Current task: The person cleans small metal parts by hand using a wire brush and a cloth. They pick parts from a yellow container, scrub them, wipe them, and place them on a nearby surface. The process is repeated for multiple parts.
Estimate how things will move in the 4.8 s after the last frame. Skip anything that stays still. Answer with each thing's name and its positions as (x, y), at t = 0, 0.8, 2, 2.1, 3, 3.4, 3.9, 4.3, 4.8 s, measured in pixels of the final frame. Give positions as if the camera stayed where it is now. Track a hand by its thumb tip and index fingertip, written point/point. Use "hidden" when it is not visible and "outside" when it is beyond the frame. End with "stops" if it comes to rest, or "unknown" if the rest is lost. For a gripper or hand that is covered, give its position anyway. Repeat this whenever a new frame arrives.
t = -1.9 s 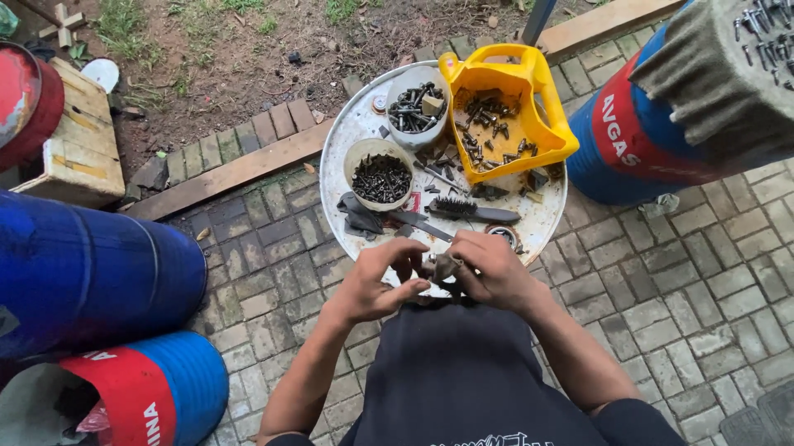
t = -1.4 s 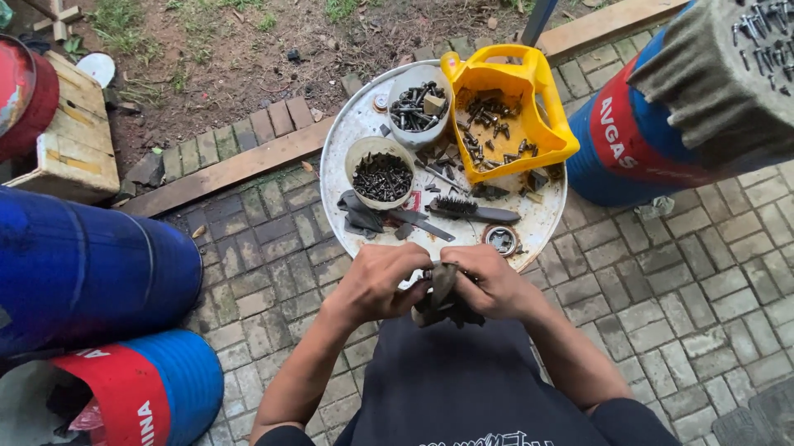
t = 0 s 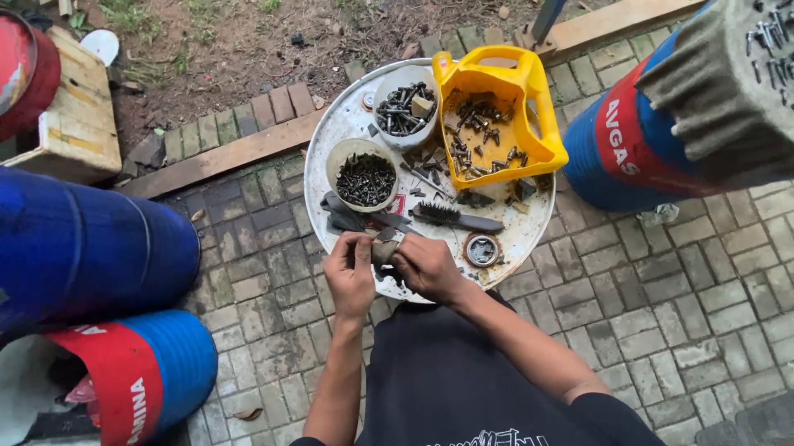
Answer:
dirty gray-brown rag: (386, 250) (428, 240) (428, 240) (428, 240) (428, 240) (428, 240) (428, 240) (428, 240) (420, 242)
black wire brush: (457, 219) (447, 215) (467, 214) (483, 203) (512, 205) (498, 260) (472, 224) (448, 199) (459, 200)
steel bolt: (371, 239) (431, 256) (440, 241) (443, 242) (455, 250) (451, 258) (447, 268) (422, 257) (427, 242)
left hand: (360, 235)/(372, 241) (421, 233)/(420, 221) (440, 246)/(460, 257) (435, 248)/(455, 260) (445, 256)/(466, 271) (447, 254)/(464, 272) (439, 273)/(458, 301) (418, 268)/(438, 289) (423, 250)/(438, 262)
right hand: (393, 255)/(400, 265) (459, 233)/(455, 201) (487, 219)/(462, 204) (491, 209)/(474, 199) (454, 257)/(477, 242) (527, 262)/(462, 214) (502, 240)/(456, 207) (443, 207)/(453, 192) (421, 256)/(425, 250)

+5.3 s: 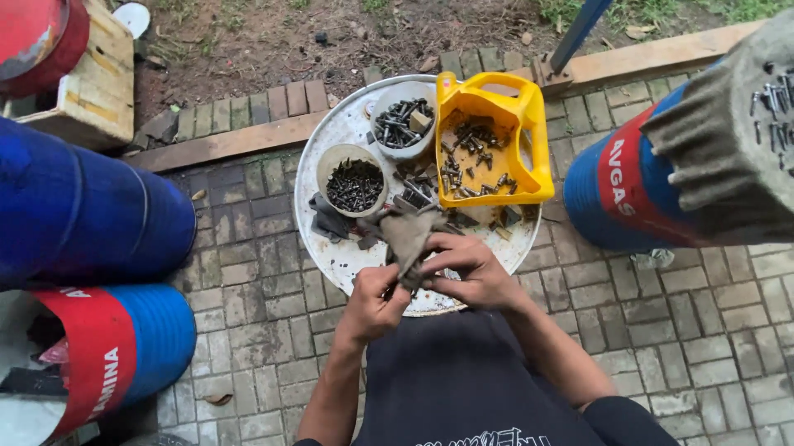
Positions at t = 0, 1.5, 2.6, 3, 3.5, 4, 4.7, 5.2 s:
dirty gray-brown rag: (409, 238) (468, 325) (487, 308) (474, 313) (490, 311) (478, 336) (482, 332) (474, 319)
steel bolt: (404, 279) (438, 296) (442, 296) (443, 308) (446, 310) (454, 302) (464, 296) (459, 285)
left hand: (408, 272)/(403, 296) (441, 302)/(429, 317) (438, 306)/(437, 307) (432, 311)/(440, 306) (443, 317)/(453, 304) (447, 308)/(456, 297) (452, 304)/(464, 297) (450, 293)/(462, 286)
right hand: (420, 281)/(418, 276) (443, 274)/(446, 293) (453, 295)/(450, 297) (451, 303)/(453, 305) (498, 302)/(494, 300) (469, 310)/(469, 303) (470, 277)/(470, 278) (461, 287)/(464, 285)

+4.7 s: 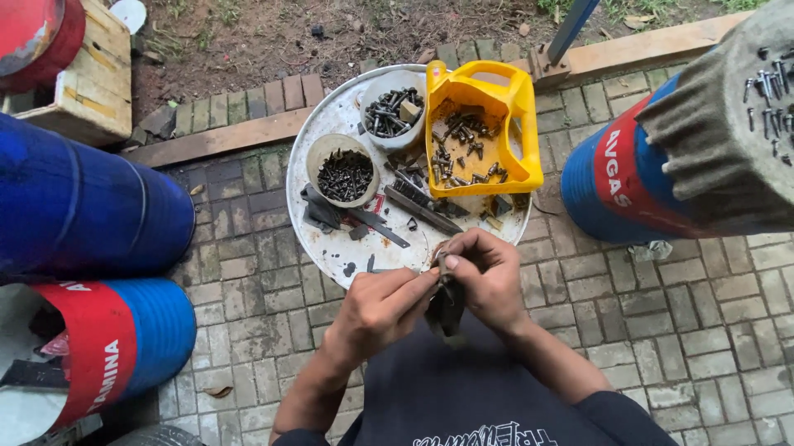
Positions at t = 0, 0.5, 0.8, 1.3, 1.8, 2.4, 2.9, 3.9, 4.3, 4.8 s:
dirty gray-brown rag: (445, 300) (437, 289) (442, 296) (449, 277) (443, 293) (448, 275) (454, 305) (378, 214) (368, 216) (368, 216)
steel bolt: (442, 274) (437, 263) (437, 264) (429, 261) (434, 261) (425, 270) (432, 284) (347, 273) (334, 283) (317, 300)
left hand: (430, 282)/(441, 275) (428, 271)/(440, 264) (423, 262)/(432, 263) (425, 263)/(429, 263) (434, 271)/(434, 271) (426, 272)/(426, 271) (434, 282)/(436, 285) (344, 274)/(336, 265) (328, 277)/(327, 262) (321, 291)/(320, 281)
right hand: (450, 257)/(451, 259) (439, 266)/(443, 264) (442, 249)/(441, 249) (453, 258)/(455, 254) (438, 260)/(443, 262) (461, 256)/(463, 254) (434, 254)/(439, 255) (379, 243)/(379, 226) (370, 260)/(371, 254) (349, 279)/(351, 274)

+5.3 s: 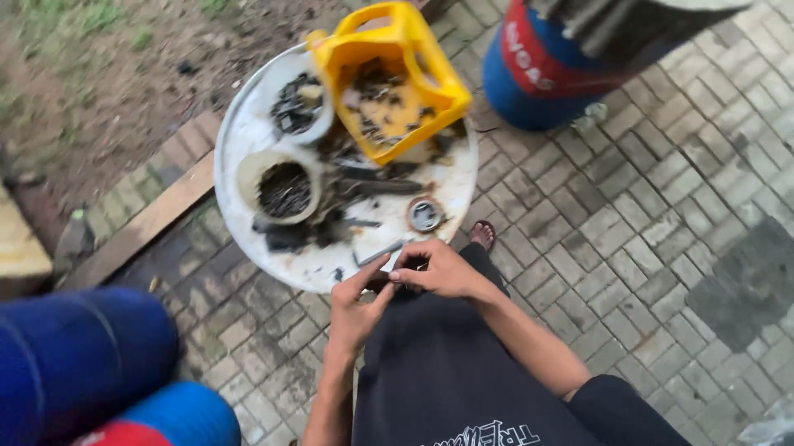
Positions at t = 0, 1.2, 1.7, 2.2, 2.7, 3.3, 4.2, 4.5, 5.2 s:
steel bolt: (385, 278) outside outside outside outside outside outside outside outside
left hand: (394, 281)/(388, 254) (780, 20)/outside outside outside outside outside outside outside outside
right hand: (391, 274)/(393, 272) outside outside outside outside outside outside outside outside

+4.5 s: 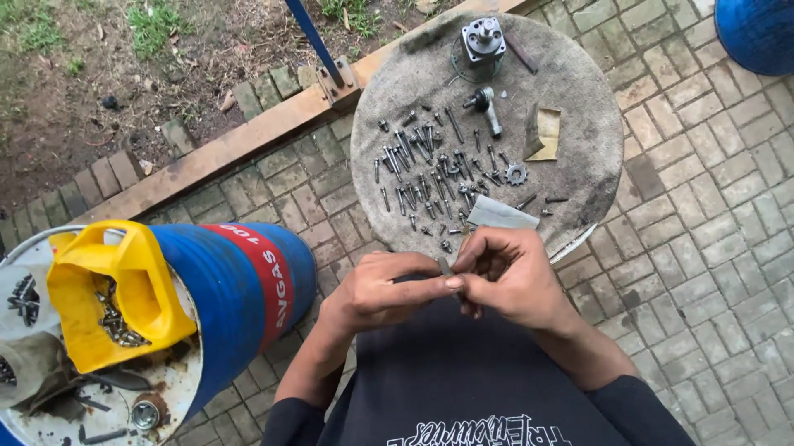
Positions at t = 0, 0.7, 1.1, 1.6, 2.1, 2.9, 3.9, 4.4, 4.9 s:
steel bolt: (453, 284) (451, 263) (449, 258) (450, 266) (448, 266) hidden (439, 272) hidden hidden
small piece of sandpaper: (445, 268) (447, 249) (459, 269) (457, 271) hidden hidden (470, 208) (450, 281) (473, 244)
left hand: (427, 293)/(455, 286) (439, 266)/(453, 263) (439, 263)/(450, 256) (438, 254)/(449, 251) (441, 252)/(457, 247) (443, 256)/(458, 251) (439, 266)/(450, 259) (443, 268)/(460, 263) (443, 276)/(454, 272)
right hand: (447, 284)/(455, 274) (453, 269)/(461, 260) (455, 264)/(455, 250) (447, 257)/(451, 250) (450, 254)/(456, 244) (446, 249)/(469, 245) (460, 233)/(494, 228) (442, 264)/(480, 260) (463, 237)/(506, 240)

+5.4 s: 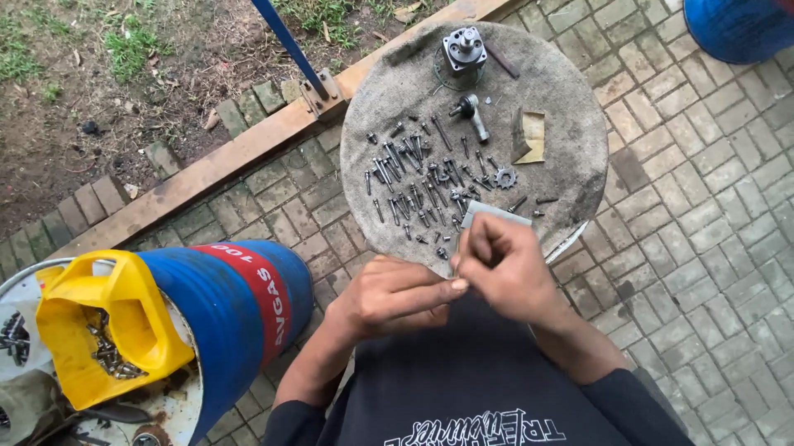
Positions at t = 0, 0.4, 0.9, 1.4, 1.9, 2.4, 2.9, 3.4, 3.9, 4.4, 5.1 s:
steel bolt: hidden (444, 282) (448, 285) (455, 299) (456, 309) (450, 308) (457, 327) (458, 319) (459, 311) (449, 298) (459, 289)
small piece of sandpaper: (458, 263) (460, 272) (457, 288) (462, 300) (465, 304) (464, 315) (478, 308) (453, 296) (459, 290) (466, 284) (464, 283)
left hand: (449, 288)/(460, 287) (445, 282)/(457, 270) (447, 280)/(455, 274) (449, 293)/(455, 288) (453, 306)/(458, 295) (452, 310)/(462, 293) (462, 323)/(470, 313) (459, 320)/(467, 316) (462, 312)/(468, 299) (451, 301)/(455, 284) (453, 287)/(464, 274)
right hand: (456, 262)/(488, 264) (470, 263)/(468, 257) (452, 282)/(455, 269) (448, 285)/(477, 267) (447, 293)/(480, 273) (447, 300)/(483, 279) (467, 306)/(506, 279) (451, 316)/(491, 296) (457, 300)/(434, 252) (469, 292)/(476, 283) (454, 319)/(468, 315)

